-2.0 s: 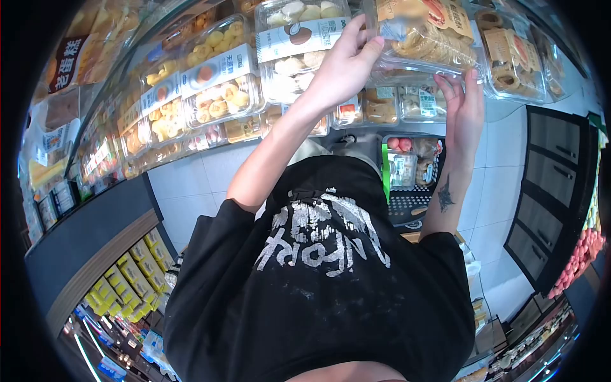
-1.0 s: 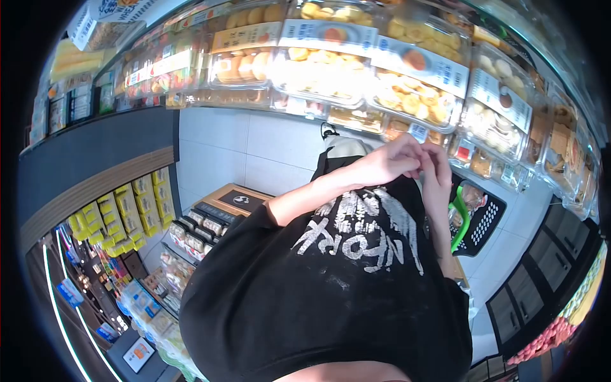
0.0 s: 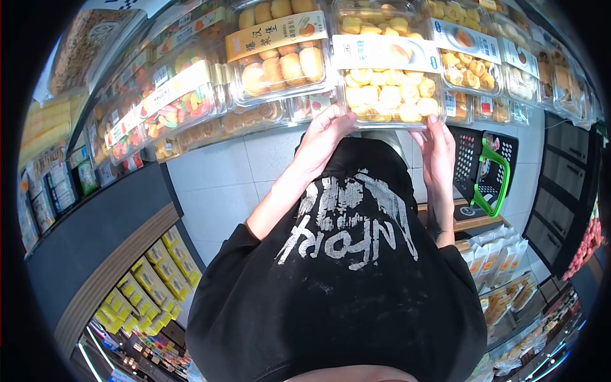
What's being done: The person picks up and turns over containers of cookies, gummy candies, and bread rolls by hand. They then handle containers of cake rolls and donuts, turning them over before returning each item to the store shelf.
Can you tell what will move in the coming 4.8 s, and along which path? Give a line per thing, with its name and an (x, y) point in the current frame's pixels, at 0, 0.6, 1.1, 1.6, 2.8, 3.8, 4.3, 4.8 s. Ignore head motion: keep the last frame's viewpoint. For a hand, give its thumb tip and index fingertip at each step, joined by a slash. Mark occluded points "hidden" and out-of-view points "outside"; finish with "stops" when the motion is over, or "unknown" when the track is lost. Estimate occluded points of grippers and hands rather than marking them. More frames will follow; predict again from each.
clear tub of small yellow cakes with blue-white label: (387, 62) (415, 104) (385, 95) (383, 98) (385, 91) (409, 115) (388, 62) (383, 49)
left hand: (351, 117)/(353, 119) (335, 153)/(332, 114) (329, 87)/(320, 69) (322, 97)/(316, 73) (335, 123)/(324, 84) (347, 165)/(341, 120) (358, 125)/(341, 77) (352, 125)/(347, 94)
right hand: (434, 118)/(423, 111) (403, 175)/(408, 137) (384, 151)/(381, 128) (403, 150)/(394, 126) (385, 141)/(385, 124) (423, 159)/(423, 129) (433, 109)/(421, 98) (428, 95)/(421, 87)

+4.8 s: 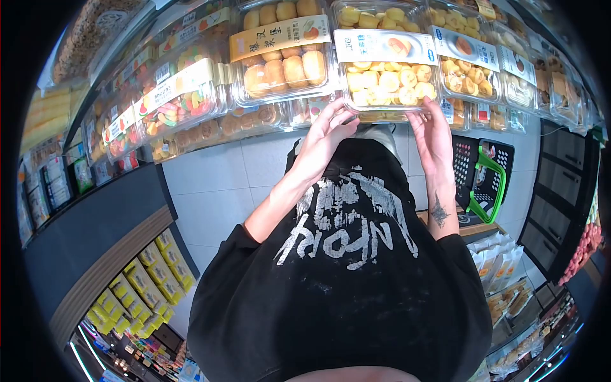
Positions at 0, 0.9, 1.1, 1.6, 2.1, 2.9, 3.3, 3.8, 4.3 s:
clear tub of small yellow cakes with blue-white label: (466, 56) (466, 56) (466, 56) (466, 56) (471, 106) (479, 120) (479, 119) (497, 176) (477, 160)
left hand: (354, 128)/(349, 97) (374, 126)/(384, 112) (426, 124)/(433, 113) (455, 109)/(456, 106) (467, 160)/(456, 140) (490, 173)/(480, 144) (484, 172)/(473, 141) (512, 179)/(517, 151) (489, 165)/(470, 124)
right hand: (429, 100)/(422, 93) (460, 116)/(451, 109) (499, 124)/(483, 112) (508, 120)/(500, 118) (496, 157)/(500, 164) (529, 142)/(518, 126) (511, 158)/(504, 138) (520, 141)/(533, 123) (504, 151)/(513, 126)

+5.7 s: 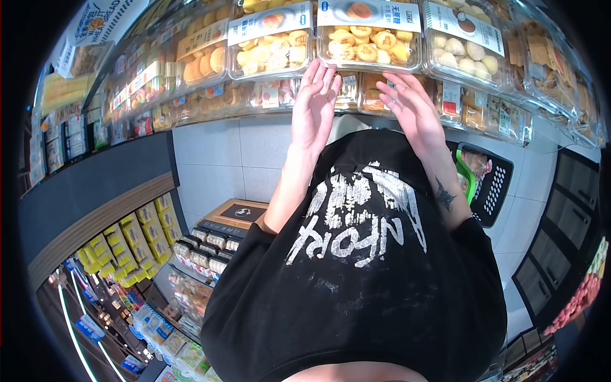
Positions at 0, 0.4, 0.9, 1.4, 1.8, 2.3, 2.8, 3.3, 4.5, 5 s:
clear box of colorful gummy candies: (146, 78) (146, 78) (146, 78) (146, 78) (146, 78) (146, 78) (144, 84) (151, 101) (159, 110) (171, 108)
left hand: (319, 81)/(320, 61) (327, 85)/(337, 77) (338, 82)/(347, 76) (331, 132)/(328, 130) (297, 151)/(297, 153) (151, 118)/(152, 112) (122, 119)/(127, 109) (119, 123)/(129, 112) (170, 116)/(173, 130) (162, 118)/(171, 128)
right hand: (404, 86)/(394, 70) (399, 89)/(390, 81) (405, 90)/(394, 80) (370, 142)/(369, 130) (325, 142)/(326, 131) (169, 117)/(171, 92) (145, 93)/(154, 74) (154, 107)/(162, 87) (130, 92)/(142, 91) (134, 84)/(145, 80)

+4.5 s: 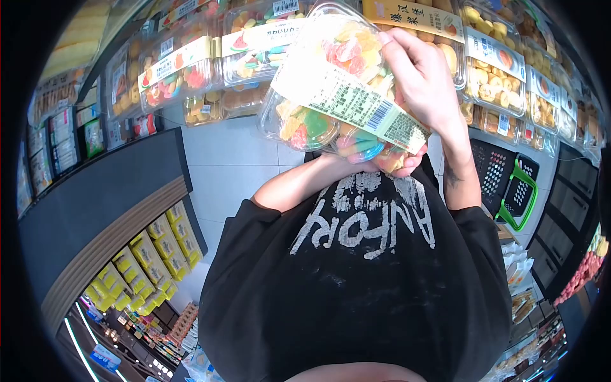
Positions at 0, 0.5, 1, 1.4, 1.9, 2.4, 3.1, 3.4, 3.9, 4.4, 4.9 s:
clear box of colorful gummy candies: (346, 94) (400, 103) (385, 99) (317, 66) (296, 40) (288, 35) stops
clear bread roll container with orange label: (418, 24) (418, 24) (418, 24) (418, 24) (418, 24) (418, 24) (418, 24) (418, 24) (415, 62) (414, 63) (419, 70)
left hand: (404, 117)/(428, 145) (392, 117)/(421, 140) (289, 92)/(313, 83) (240, 95)/(247, 74) (251, 93)/(236, 79) (253, 89)/(226, 76) (372, 96)/(382, 83) (373, 85)/(385, 78) (369, 113)/(382, 117) (382, 102)/(383, 89) (375, 104)/(385, 92)
right hand: (384, 40)/(380, 51) (446, 46)/(424, 42) (486, 81)/(436, 64) (396, 85)/(393, 59) (355, 86)/(376, 37) (341, 79)/(367, 32) (452, 104)/(432, 88) (455, 98)/(443, 87) (455, 121)/(445, 120) (459, 114)/(449, 106) (458, 127)/(454, 107)

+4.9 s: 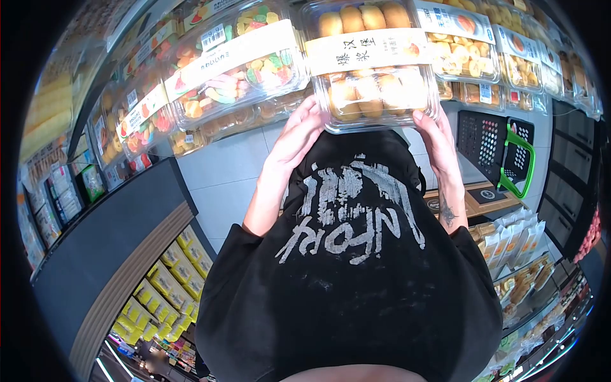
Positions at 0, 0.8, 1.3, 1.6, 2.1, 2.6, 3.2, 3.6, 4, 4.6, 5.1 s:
clear tub of small yellow cakes with blue-white label: (458, 33) (458, 33) (458, 33) (458, 33) (458, 33) (458, 33) (458, 33) (458, 33) (458, 33) (458, 33) (471, 57)
clear bread roll container with orange label: (370, 60) (413, 79) (377, 86) (389, 84) (417, 103) (374, 92) (365, 63) (359, 44) (355, 33) (359, 25) (359, 25)
left hand: (324, 111)/(335, 94) (362, 107)/(357, 77) (314, 111)/(310, 80) (331, 140)/(314, 89) (352, 152)/(341, 102) (330, 122)/(330, 93) (338, 122)/(335, 81) (343, 114)/(331, 73) (338, 93)/(328, 80) (370, 86)/(383, 94) (437, 93)/(440, 93)
right hand: (418, 113)/(415, 91) (427, 153)/(433, 107) (404, 129)/(392, 109) (388, 150)/(385, 126) (418, 156)/(418, 132) (406, 162)/(404, 106) (418, 117)/(417, 77) (419, 93)/(415, 73) (416, 82)/(408, 76) (452, 91)/(447, 83) (506, 112)/(498, 106)

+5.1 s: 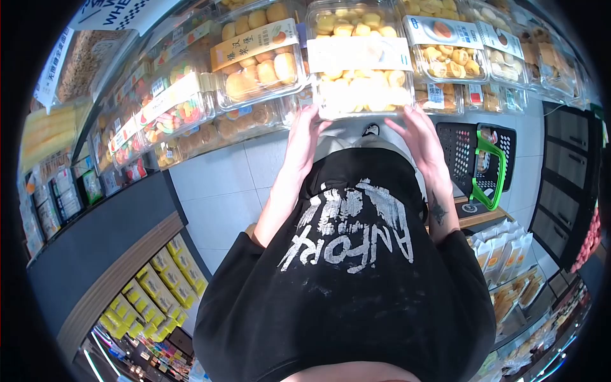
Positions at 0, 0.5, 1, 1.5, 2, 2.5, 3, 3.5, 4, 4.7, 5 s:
clear tub of small yellow cakes with blue-white label: (360, 59) (365, 84) (388, 99) (389, 94) (391, 97) (394, 97) (406, 90) (399, 157) (368, 85) (363, 58) (361, 44)
left hand: (311, 105)/(321, 104) (331, 103)/(337, 96) (354, 112)/(343, 95) (349, 101)/(338, 89) (351, 109)/(339, 94) (359, 111)/(345, 93) (369, 128)/(346, 98) (378, 145)/(355, 106) (346, 115)/(332, 99) (357, 113)/(326, 91) (341, 96)/(329, 84)
right hand: (408, 108)/(399, 103) (406, 137)/(410, 98) (416, 138)/(389, 136) (408, 129)/(389, 127) (408, 133)/(395, 125) (409, 129)/(390, 126) (413, 137)/(404, 119) (424, 123)/(430, 91) (413, 126)/(404, 105) (418, 96)/(410, 86) (409, 82)/(401, 90)

